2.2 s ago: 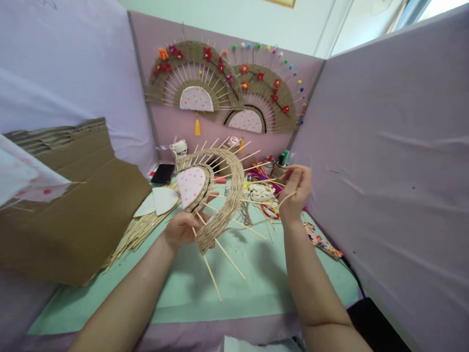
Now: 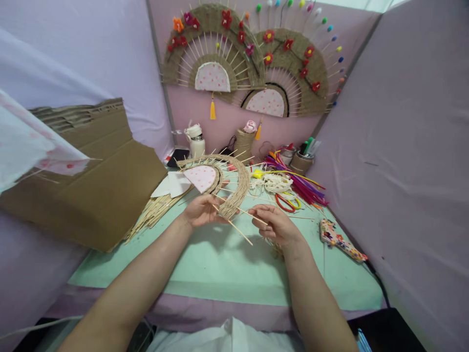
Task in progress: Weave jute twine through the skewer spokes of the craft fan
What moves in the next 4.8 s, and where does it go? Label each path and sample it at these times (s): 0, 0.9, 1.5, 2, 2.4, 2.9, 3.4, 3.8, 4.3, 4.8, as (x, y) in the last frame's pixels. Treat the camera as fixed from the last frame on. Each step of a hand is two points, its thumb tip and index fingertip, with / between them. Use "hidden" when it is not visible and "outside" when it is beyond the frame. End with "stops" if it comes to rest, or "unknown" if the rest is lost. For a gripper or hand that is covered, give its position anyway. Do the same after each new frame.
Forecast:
woven craft fan with skewer spokes: (217, 181) (213, 181) (223, 185) (228, 188) (224, 184) (226, 183) (225, 181) (224, 180) (230, 183) (235, 191)
left hand: (217, 204)/(234, 194) (218, 201)/(232, 191) (225, 211)/(241, 194) (227, 216)/(246, 199) (224, 211)/(239, 190) (222, 211)/(241, 195) (221, 211)/(237, 192) (217, 210)/(232, 187) (215, 216)/(234, 192) (220, 218)/(240, 197)
right hand: (255, 212)/(250, 215) (271, 212)/(269, 214) (253, 205)/(255, 211) (254, 206)/(255, 211) (261, 205)/(264, 207) (272, 200)/(275, 199) (281, 198)/(280, 197) (281, 199)/(281, 199) (283, 206)/(281, 209) (267, 201)/(266, 203)

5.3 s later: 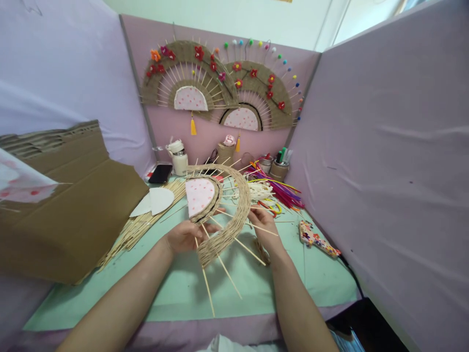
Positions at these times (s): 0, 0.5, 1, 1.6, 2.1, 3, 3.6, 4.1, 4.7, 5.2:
woven craft fan with skewer spokes: (218, 201) (218, 204) (212, 199) (212, 206) (220, 212) (215, 205) (206, 185) (208, 170) (202, 179) (202, 181)
bundle of jute twine: (262, 251) (262, 252) (262, 251) (262, 252) (265, 252) (250, 235) (240, 223) (242, 225) (254, 223) (261, 225)
left hand: (199, 236)/(222, 209) (197, 236)/(221, 210) (186, 231)/(212, 208) (183, 236)/(215, 215) (188, 241)/(218, 224) (185, 226)/(213, 220) (204, 206)/(198, 195) (201, 184)/(196, 177) (191, 191)/(187, 188) (189, 192)/(186, 186)
right hand: (245, 210)/(246, 212) (258, 205)/(260, 205) (277, 204)/(277, 200) (278, 204)/(276, 202) (253, 208)/(251, 207) unknown

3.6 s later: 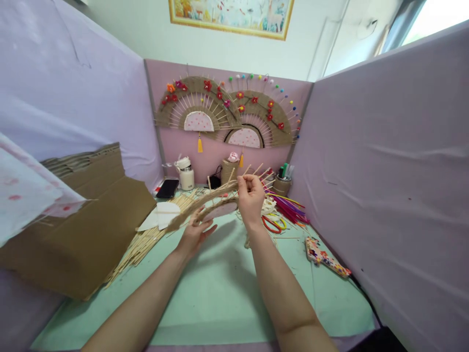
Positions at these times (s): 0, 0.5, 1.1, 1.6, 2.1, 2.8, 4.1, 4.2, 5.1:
woven craft fan with skewer spokes: (213, 200) (214, 186) (209, 194) (209, 196) (208, 197) (207, 193) (206, 196) (207, 196) (205, 190)
bundle of jute twine: (247, 239) (248, 240) (260, 238) (268, 241) (265, 241) (263, 240) (277, 245) (278, 245) (274, 243)
left hand: (210, 221)/(205, 209) (208, 199)/(203, 192) (198, 206)/(195, 203) (197, 207)/(194, 201) (198, 208)/(194, 201) (196, 204)/(193, 202) (194, 206)/(191, 201) (194, 206)/(192, 201) (191, 203)/(191, 202)
right hand: (240, 177)/(240, 181) (239, 172)/(241, 169) (254, 176)/(253, 179) (268, 167)/(267, 170) (268, 168)/(267, 171) (254, 176)/(254, 180) (277, 170)/(273, 171) (277, 170)/(273, 171) (257, 176)/(258, 179)

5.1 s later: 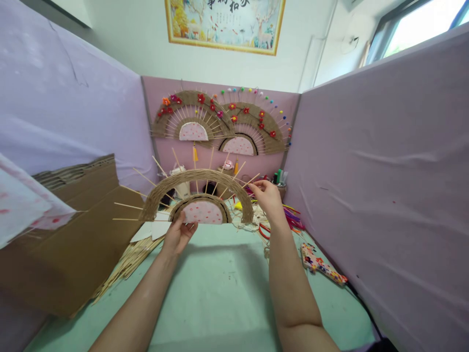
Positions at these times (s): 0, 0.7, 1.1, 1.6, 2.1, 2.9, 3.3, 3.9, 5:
left hand: (185, 212)/(184, 210) (197, 217)/(195, 216) (201, 221)/(198, 219) (197, 219)/(195, 215) (197, 219)/(195, 216) (191, 217)/(189, 213) stops
right hand: (249, 184)/(251, 187) (248, 185)/(245, 188) (247, 186)/(244, 189) (256, 182)/(255, 185) (266, 182)/(264, 183) (247, 194)/(244, 196) (249, 192)/(247, 194) (262, 188)/(257, 188) (263, 215)/(260, 216)

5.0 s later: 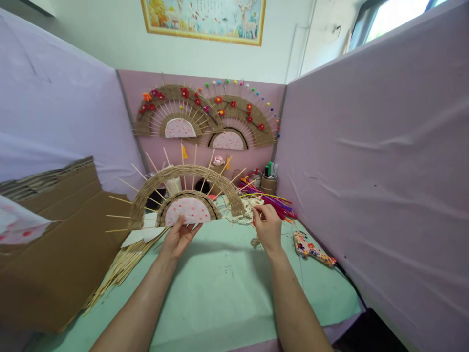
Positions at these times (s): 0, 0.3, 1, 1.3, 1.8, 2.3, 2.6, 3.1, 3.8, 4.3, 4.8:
woven craft fan with skewer spokes: (188, 196) (188, 195) (189, 194) (189, 194) (191, 194) (191, 194) (189, 193) (197, 200) (188, 199) (187, 204) (196, 204)
right hand: (255, 208)/(252, 209) (254, 212)/(250, 211) (251, 214)/(249, 214) (251, 213)/(249, 214) (250, 212)/(250, 213) (248, 213)/(248, 214) (248, 216)/(246, 217) (247, 221)/(244, 221) (251, 219)/(261, 222) (247, 234)/(252, 238) (247, 222)/(250, 228)

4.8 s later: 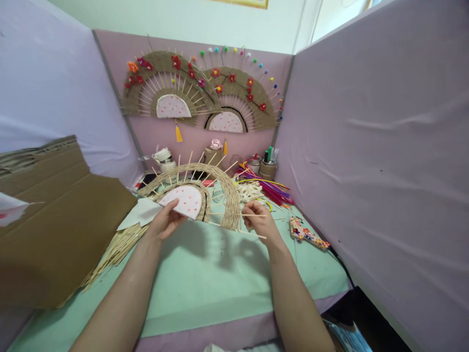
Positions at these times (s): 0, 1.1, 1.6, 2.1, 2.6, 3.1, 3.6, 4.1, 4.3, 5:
woven craft fan with skewer spokes: (191, 189) (197, 190) (193, 190) (191, 198) (192, 191) (202, 194) (189, 188) (193, 190) (198, 191) (206, 196)
left hand: (179, 201)/(182, 193) (185, 203)/(188, 197) (182, 202)/(186, 197) (204, 212)/(211, 204) (200, 219)/(215, 208) (204, 229)/(221, 220) (197, 223)/(209, 214) (195, 226)/(211, 215) (194, 229)/(210, 209) (199, 234)/(215, 211)
right hand: (242, 207)/(246, 213) (244, 204)/(243, 205) (236, 212)/(238, 201) (225, 224)/(227, 208) (233, 216)/(230, 218) (240, 215)/(240, 216) (253, 208)/(257, 207) (251, 207)/(253, 206) (250, 208)/(253, 206) (246, 208)/(248, 209)

